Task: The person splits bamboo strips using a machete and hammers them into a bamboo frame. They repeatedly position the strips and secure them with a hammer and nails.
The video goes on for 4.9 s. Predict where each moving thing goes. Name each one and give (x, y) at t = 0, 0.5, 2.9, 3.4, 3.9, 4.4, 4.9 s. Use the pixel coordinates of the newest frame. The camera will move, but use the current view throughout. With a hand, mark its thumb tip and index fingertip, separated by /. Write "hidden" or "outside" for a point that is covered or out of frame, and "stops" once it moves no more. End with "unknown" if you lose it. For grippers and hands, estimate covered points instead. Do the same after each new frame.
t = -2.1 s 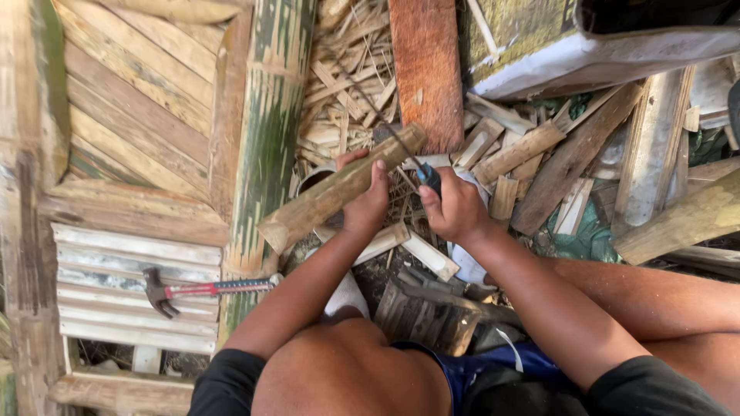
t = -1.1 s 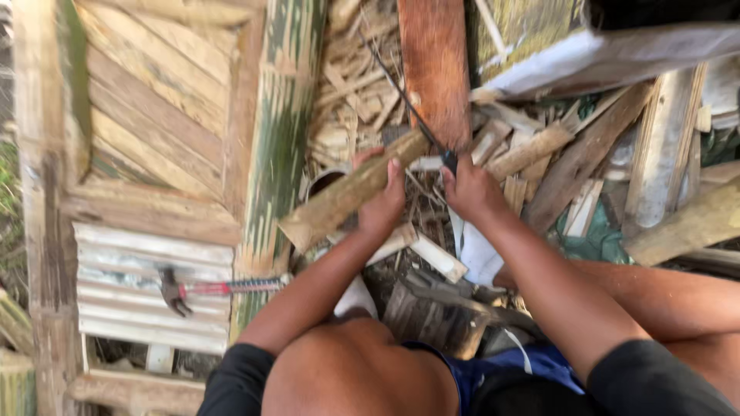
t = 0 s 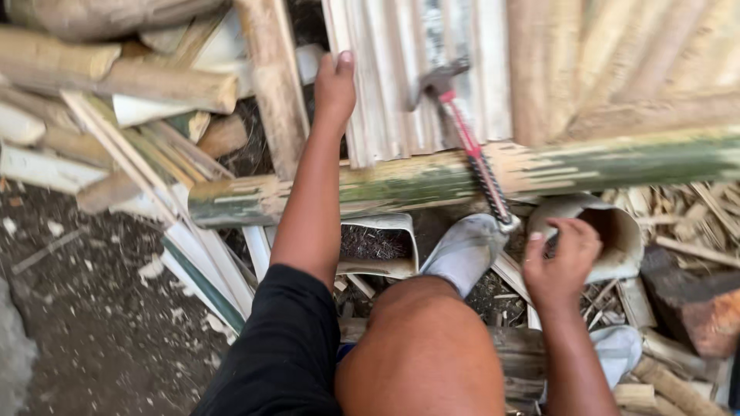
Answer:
red-handled claw hammer: (467, 139) (467, 139) (365, 30) (395, 45) (377, 41) (370, 31) (360, 37)
short bamboo slat: (349, 75) (351, 124) hidden (345, 99) (341, 104) (353, 102) (350, 100)
left hand: (345, 49)/(328, 48) (347, 87)/(341, 74) unknown
right hand: (539, 237)/(552, 225) (486, 212)/(489, 202) (343, 83)/(366, 96) (380, 99)/(397, 119) (358, 90)/(380, 108) (341, 88)/(369, 98) (351, 82)/(377, 98)

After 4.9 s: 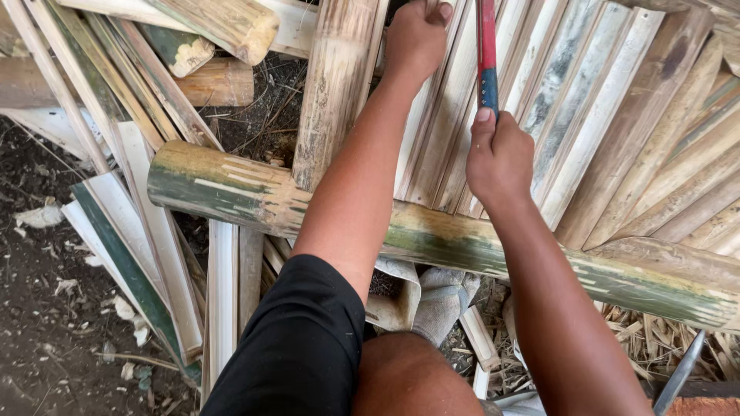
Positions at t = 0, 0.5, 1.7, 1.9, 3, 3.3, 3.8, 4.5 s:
red-handled claw hammer: (487, 46) (498, 166) (444, 260) (447, 259) (458, 258) (453, 257) (444, 252) (437, 244)
short bamboo slat: (424, 104) (406, 129) (405, 157) (405, 157) (404, 151) (408, 149) (416, 130) (410, 111)
left hand: (445, 6)/(436, 21) (431, 60)/(408, 42) (373, 264)/(374, 258) (376, 210)/(379, 200) (375, 188)/(387, 189) (383, 179)/(386, 169) (413, 132)/(403, 126) (408, 132)/(398, 126)
right hand: (481, 109)/(483, 137) (489, 235)/(473, 260) (442, 310)/(445, 316) (443, 308)/(446, 317) (446, 310)/(445, 317) (447, 309)/(444, 323) (445, 311)/(444, 319) (437, 295)/(445, 296)

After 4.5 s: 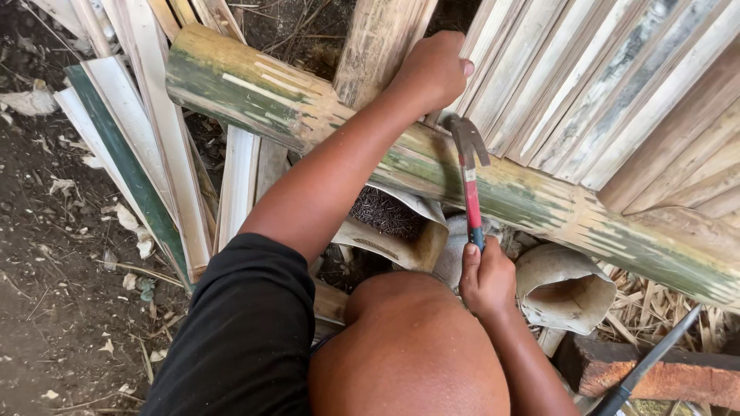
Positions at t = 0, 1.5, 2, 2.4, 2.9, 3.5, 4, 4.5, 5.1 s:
red-handled claw hammer: (472, 199) (518, 148) stops
short bamboo slat: (478, 40) (473, 64) stops
green-backed pale bamboo slat: hidden (209, 180) (196, 207) (429, 76) (414, 92) (221, 131) (179, 155) stops
weathered brown bamboo slat: (272, 168) (272, 168) (272, 168) (272, 168) (272, 168) (272, 168) (272, 168) (231, 187) (191, 216)
left hand: (469, 65)/(458, 59) (270, 254)/(232, 236) (100, 184)/(143, 140) (485, 10)/outside outside (193, 105)/(178, 89) (217, 186)/(196, 170) (254, 208)/(239, 193) (167, 175)/(131, 186)
right hand: (470, 248)/(475, 251) (545, 391)/(555, 374) unknown

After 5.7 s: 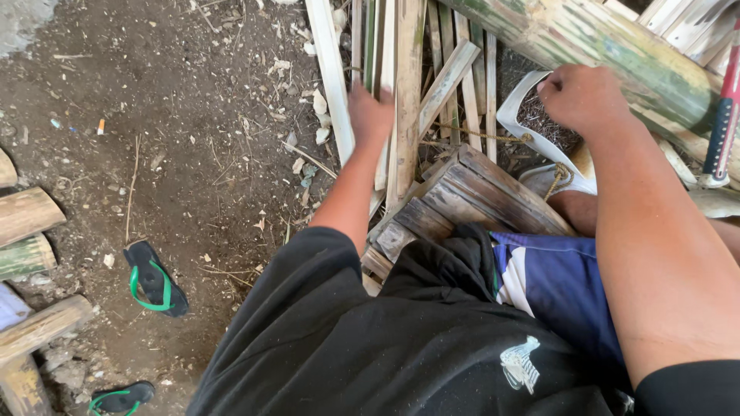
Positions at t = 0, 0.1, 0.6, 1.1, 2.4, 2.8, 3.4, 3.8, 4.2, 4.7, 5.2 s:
pale bamboo slat with tan back: hidden hidden (390, 85) (357, 60) outside outside outside outside outside (681, 3) outside
dark green bamboo slat: (370, 52) (364, 51) (359, 63) (414, 67) outside stops
left hand: (389, 93)/(358, 82) (389, 95)/(360, 88) (381, 108)/(369, 92) (356, 37)/(344, 25) (380, 50)/(363, 27) (423, 13)/(422, 16) outside (663, 1)/outside outside outside outside
right hand: (542, 88)/(549, 86) (541, 87)/(549, 85) (551, 85)/(556, 84) (557, 83)/(563, 81) (577, 74)/(580, 77) (588, 76)/(588, 80) (634, 64)/(621, 77) (632, 53)/(615, 84) (637, 48)/(616, 85) (647, 42)/(631, 79) (639, 47)/(621, 86)

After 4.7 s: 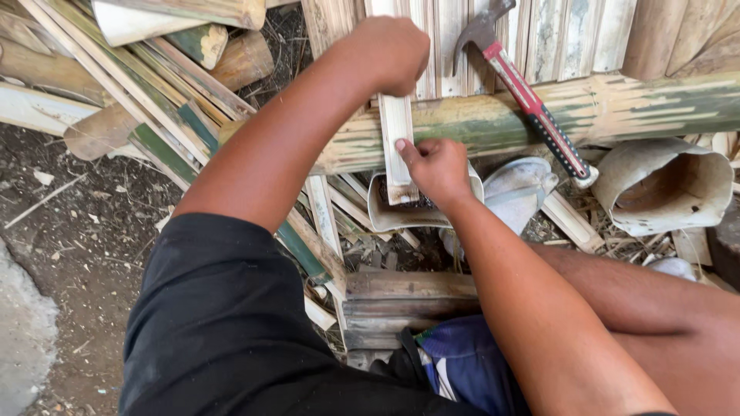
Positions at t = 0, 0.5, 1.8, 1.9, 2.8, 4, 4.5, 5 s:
pale bamboo slat with tan back: (394, 102) (391, 31) outside outside outside outside outside outside
left hand: (401, 80)/(407, 73) (398, 95)/(402, 82) outside outside outside outside/(729, 270) outside outside

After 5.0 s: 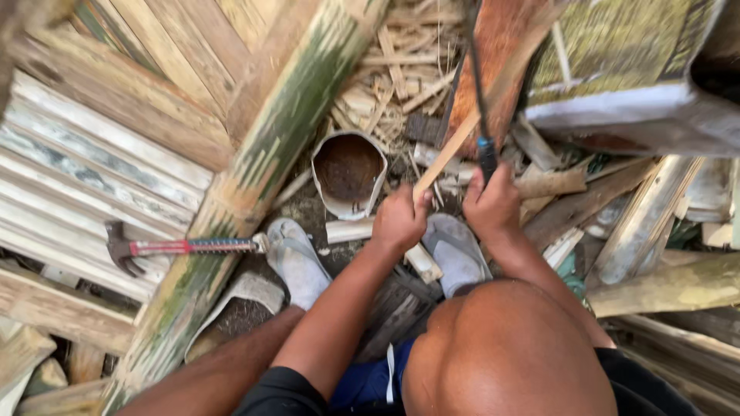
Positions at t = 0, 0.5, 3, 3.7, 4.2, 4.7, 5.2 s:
machete with dark and blue handle: (476, 83) (470, 80) (450, 179) (450, 179) (450, 179) (473, 86) (464, 124)
pale bamboo slat with tan back: (486, 104) (479, 100) (134, 317) (153, 322) (152, 323) (310, 198) (380, 172)
left hand: (425, 193)/(412, 201) (431, 179)/(417, 193) (121, 318)/(120, 310) (145, 303)/(124, 307) (149, 324)/(123, 308) (304, 240)/(285, 216) (385, 175)/(384, 147)
right hand: (476, 175)/(491, 169) (475, 167)/(491, 164) (350, 211)/(342, 187) (205, 317)/(202, 307) (261, 262)/(254, 252) (475, 150)/(502, 120) (470, 182)/(479, 184)

